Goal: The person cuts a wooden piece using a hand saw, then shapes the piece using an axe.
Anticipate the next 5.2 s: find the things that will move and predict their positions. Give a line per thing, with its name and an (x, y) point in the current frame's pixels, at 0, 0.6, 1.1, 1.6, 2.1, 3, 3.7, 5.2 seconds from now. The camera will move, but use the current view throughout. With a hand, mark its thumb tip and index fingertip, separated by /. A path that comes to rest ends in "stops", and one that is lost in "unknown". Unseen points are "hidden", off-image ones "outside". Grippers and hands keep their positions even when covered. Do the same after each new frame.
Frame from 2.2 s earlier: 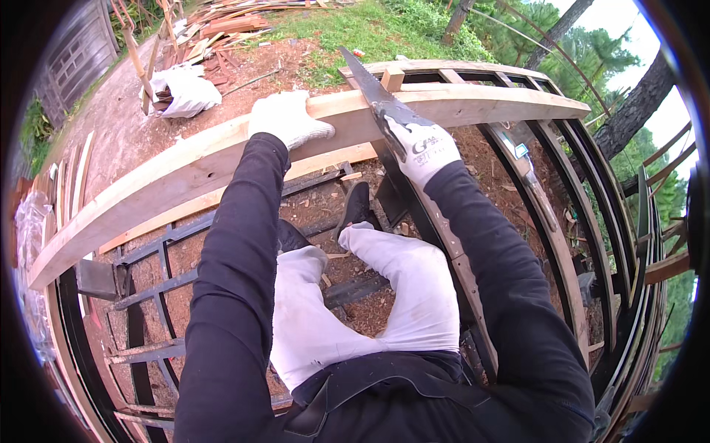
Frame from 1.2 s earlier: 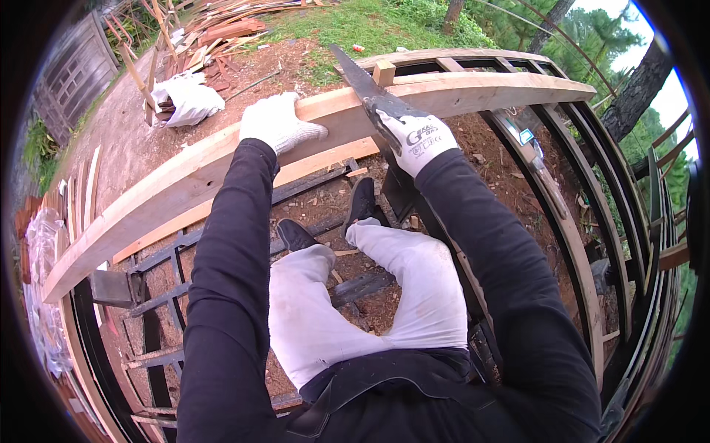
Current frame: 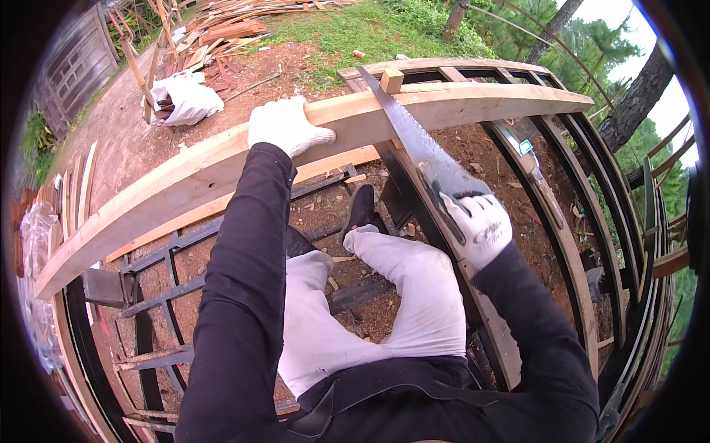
hand saw with black handle: (427, 157) (388, 108) (518, 186) (448, 178) (438, 154) (440, 157) (427, 153) (446, 206)
left hand: (329, 143)/(298, 115) (332, 136)/(303, 111) (339, 136)/(308, 104) (270, 162)/(242, 121) (276, 151)/(247, 113) (277, 156)/(247, 117) (268, 161)/(239, 122) (269, 157)/(240, 118)
right hand: (452, 223)/(439, 193) (406, 153)/(390, 124) (531, 225)/(522, 231) (489, 190)/(474, 174) (469, 150)/(457, 143) (467, 150)/(456, 147) (477, 198)/(464, 182) (496, 220)/(478, 202)

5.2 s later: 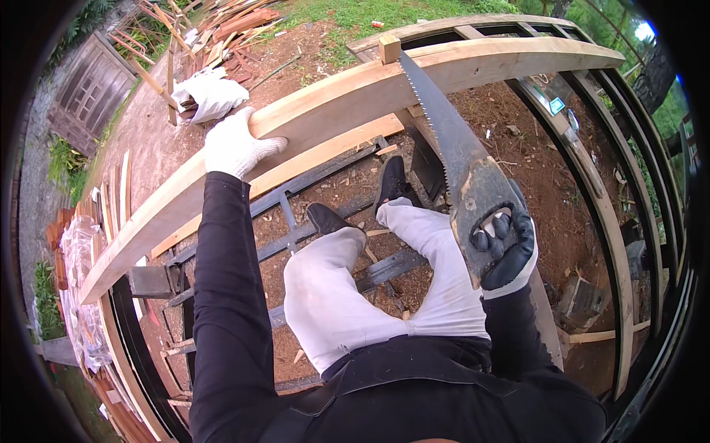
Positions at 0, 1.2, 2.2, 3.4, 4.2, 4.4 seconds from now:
hand saw with black handle: (466, 172) (439, 78) (448, 112) (438, 75) (463, 123) (439, 84)
small wooden block: (389, 50) (389, 50) (396, 46) (407, 42) (398, 41) (401, 46)
left hand: (282, 140)/(250, 108) (293, 137)/(264, 104) (400, 43)/(395, 45) stops
right hand: (521, 186)/(503, 165) (473, 89)/(464, 94) (492, 129)/(481, 115) (478, 91)/(469, 98) (506, 126)/(489, 115) (480, 92)/(468, 91)

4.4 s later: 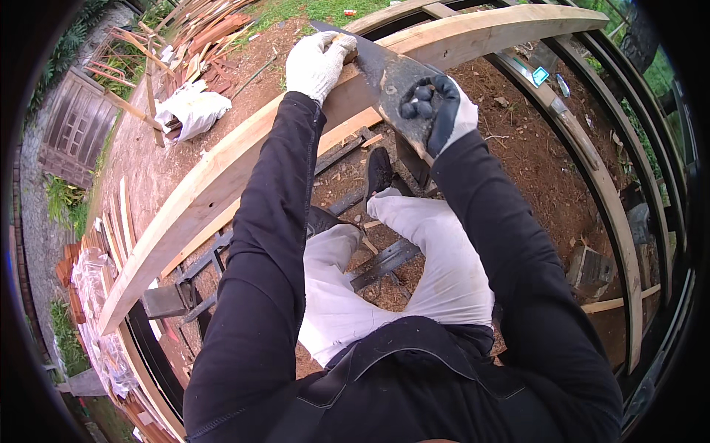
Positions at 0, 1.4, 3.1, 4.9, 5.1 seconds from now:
hand saw with black handle: (394, 80) (429, 123) (205, 264) (152, 227) (163, 206)
small wooden block: (346, 47) (337, 45) (249, 336) hidden (246, 321)
left hand: (351, 41)/(343, 39) (350, 46)/(336, 41) (256, 320)/(253, 299) (250, 300)/(246, 289) (255, 307)/(245, 291)
right hand: (441, 81)/(427, 81) (486, 132)/(466, 115) (275, 245)/(237, 227) (173, 200)/(161, 190) (181, 168)/(164, 154)

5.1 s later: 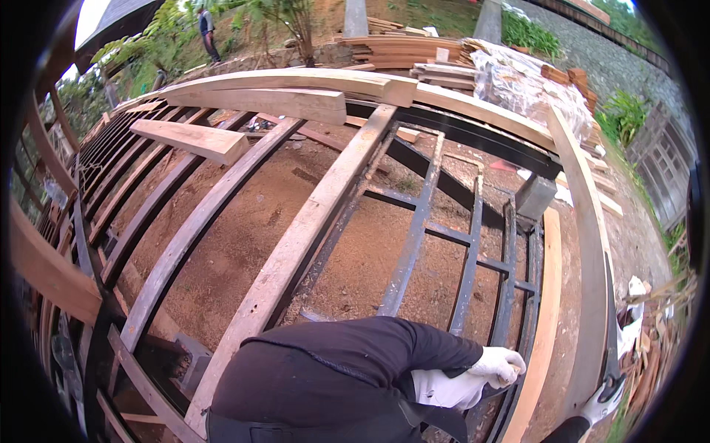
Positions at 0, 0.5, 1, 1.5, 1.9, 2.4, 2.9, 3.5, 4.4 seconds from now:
small wooden block: (515, 369) (524, 440) outside hidden hidden hidden hidden hidden hidden
left hand: (512, 377)/(523, 371) (531, 430)/(538, 437) outside unknown

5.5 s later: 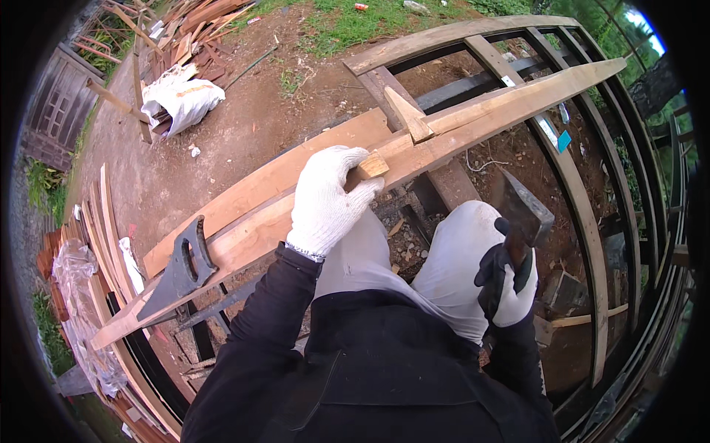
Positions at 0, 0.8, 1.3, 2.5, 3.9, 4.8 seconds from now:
small wooden block: (369, 168) (372, 170) (371, 170) (355, 165) (406, 146) (416, 143)
small axe with wooden handle: (521, 230) (429, 185) (416, 187) (479, 164) (438, 168) (449, 165)
left hand: (373, 185)/(360, 156) (380, 190)/(366, 161) (379, 189)/(365, 162) (366, 179)/(349, 150) (418, 160)/(407, 128) (424, 163)/(417, 132)
right hand: (497, 263)/(503, 231) (421, 233)/(435, 191) (410, 227)/(424, 187) (451, 184)/(456, 173) (432, 197)/(436, 182) (437, 199)/(451, 169)

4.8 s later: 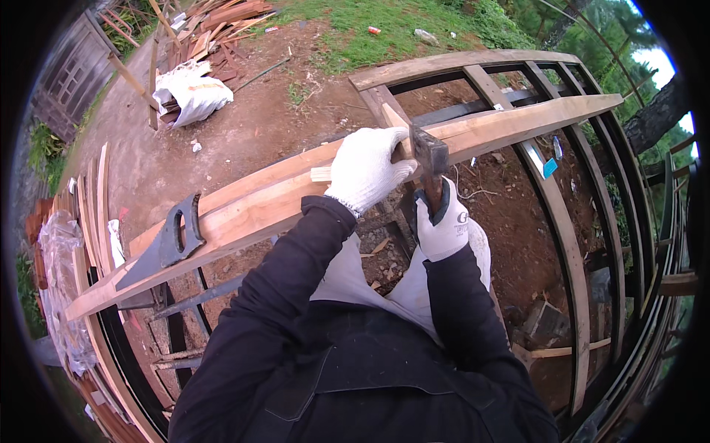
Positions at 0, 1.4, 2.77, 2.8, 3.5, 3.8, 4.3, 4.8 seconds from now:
small axe with wooden handle: (430, 172) (435, 171) (444, 168) (455, 167) (440, 171) (435, 168) (431, 169) (423, 169)
left hand: (407, 168)/(404, 140) (409, 166)/(397, 147) (413, 170)/(402, 151) (412, 168)/(401, 148) (407, 166)/(394, 144) (410, 168)/(392, 155) (410, 167)/(393, 157) (409, 165)/(394, 148)
right hand: (417, 201)/(432, 176) (418, 196)/(426, 184) (422, 198)/(430, 182) (431, 196)/(436, 179) (422, 198)/(427, 184) (417, 195)/(424, 185) (416, 194)/(424, 184) (410, 197)/(415, 187)

